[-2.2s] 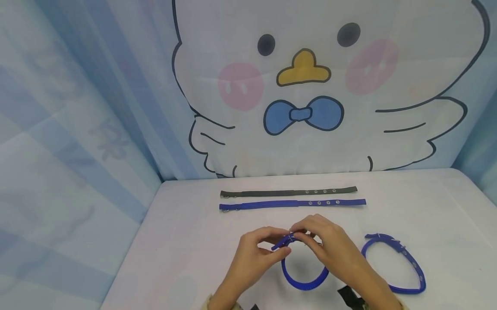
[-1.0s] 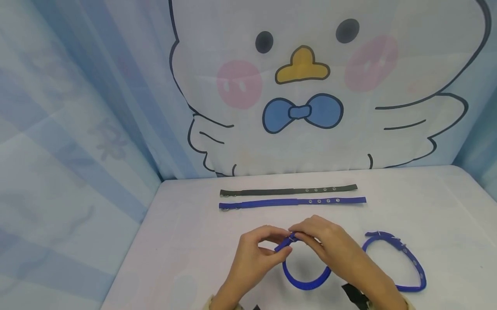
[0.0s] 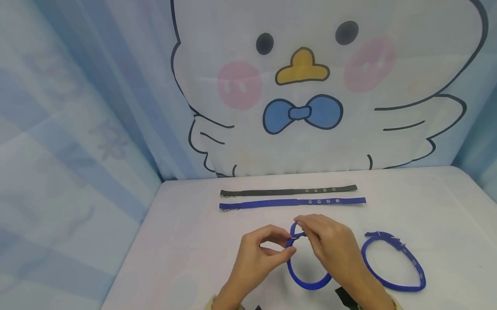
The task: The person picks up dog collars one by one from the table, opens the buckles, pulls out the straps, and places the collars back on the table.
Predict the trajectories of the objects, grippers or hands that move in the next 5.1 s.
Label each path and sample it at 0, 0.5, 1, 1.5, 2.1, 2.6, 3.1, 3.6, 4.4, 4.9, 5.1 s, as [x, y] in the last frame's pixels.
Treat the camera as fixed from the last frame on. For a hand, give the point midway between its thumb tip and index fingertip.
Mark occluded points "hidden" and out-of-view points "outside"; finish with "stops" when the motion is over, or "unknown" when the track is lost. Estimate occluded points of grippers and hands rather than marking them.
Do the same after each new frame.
blue dog collar: [309, 286] [311, 286] [312, 287] [312, 286] [312, 287] [316, 287] [308, 277] [300, 276] [297, 272] [291, 265] [289, 264]
right hand: [300, 221] [301, 220] [302, 219] [302, 218] [302, 218] [306, 215] [299, 218] [294, 221] [290, 223] stops

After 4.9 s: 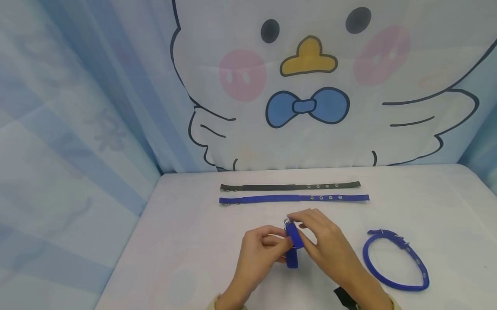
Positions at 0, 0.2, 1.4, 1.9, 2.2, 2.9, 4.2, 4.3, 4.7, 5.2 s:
left hand: [292, 236] [293, 237] [294, 236] [296, 234] [297, 236] [296, 233] [285, 225] stops
right hand: [292, 223] [294, 224] [297, 220] [299, 219] [297, 220] [302, 222] [304, 222] [305, 223] [309, 224] [315, 224]

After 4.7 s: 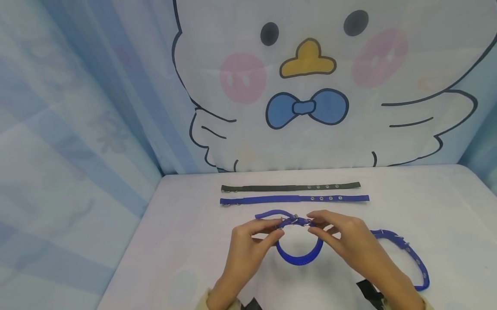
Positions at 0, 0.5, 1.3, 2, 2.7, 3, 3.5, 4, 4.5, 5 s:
blue dog collar: [299, 261] [301, 260] [302, 256] [302, 253] [301, 258] [300, 264] [300, 261] [303, 261] [295, 273] [292, 261]
left hand: [285, 224] [284, 223] [278, 219] [273, 217] [262, 215] [262, 216] [264, 215] [266, 214] [263, 208] [253, 204]
right hand: [309, 224] [315, 224] [322, 227] [329, 226] [336, 219] [329, 214] [281, 225] [262, 230] [264, 237] [271, 242]

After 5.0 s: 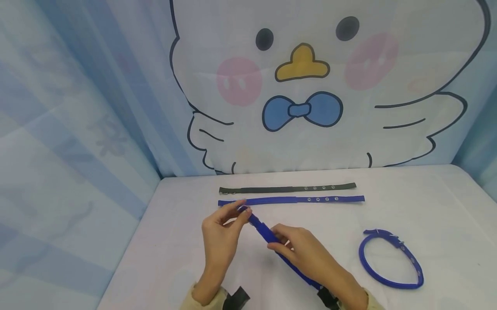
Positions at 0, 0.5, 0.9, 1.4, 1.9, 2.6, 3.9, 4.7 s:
blue dog collar: [288, 260] [284, 241] [286, 240] [285, 232] [283, 226] [284, 221] [286, 214] [288, 214]
left hand: [250, 205] [238, 204] [234, 204] [223, 203] [216, 204] [213, 208] [223, 207] [227, 208]
right hand: [268, 242] [283, 244] [295, 247] [318, 247] [335, 242] [353, 231] [352, 212] [347, 212]

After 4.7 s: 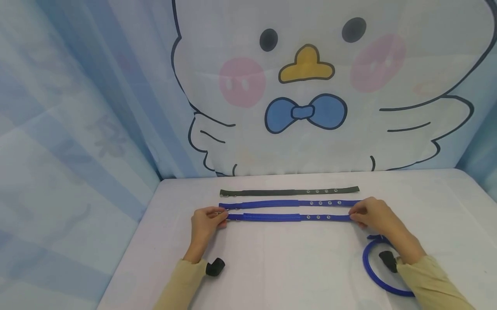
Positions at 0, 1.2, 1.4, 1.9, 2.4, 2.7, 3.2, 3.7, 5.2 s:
left hand: [228, 211] [221, 210] [220, 208] [240, 212] [270, 218] [292, 223] [329, 232] [360, 246] [371, 253]
right hand: [350, 216] [353, 212] [353, 210] [357, 213] [366, 218] [377, 223] [391, 229] [397, 238] [395, 235]

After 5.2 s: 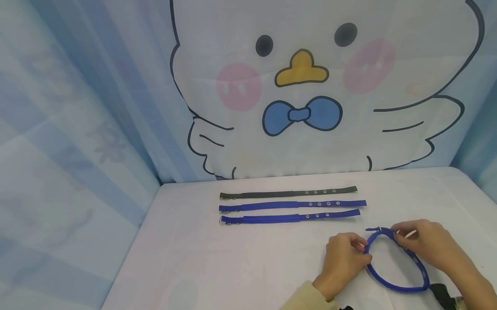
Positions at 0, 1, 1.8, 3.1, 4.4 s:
blue dog collar: [394, 288] [383, 280] [342, 274] [301, 278] [304, 287]
left hand: [370, 251] [354, 240] [318, 233] [284, 234] [289, 238]
right hand: [393, 233] [377, 224] [342, 221] [297, 226] [292, 233]

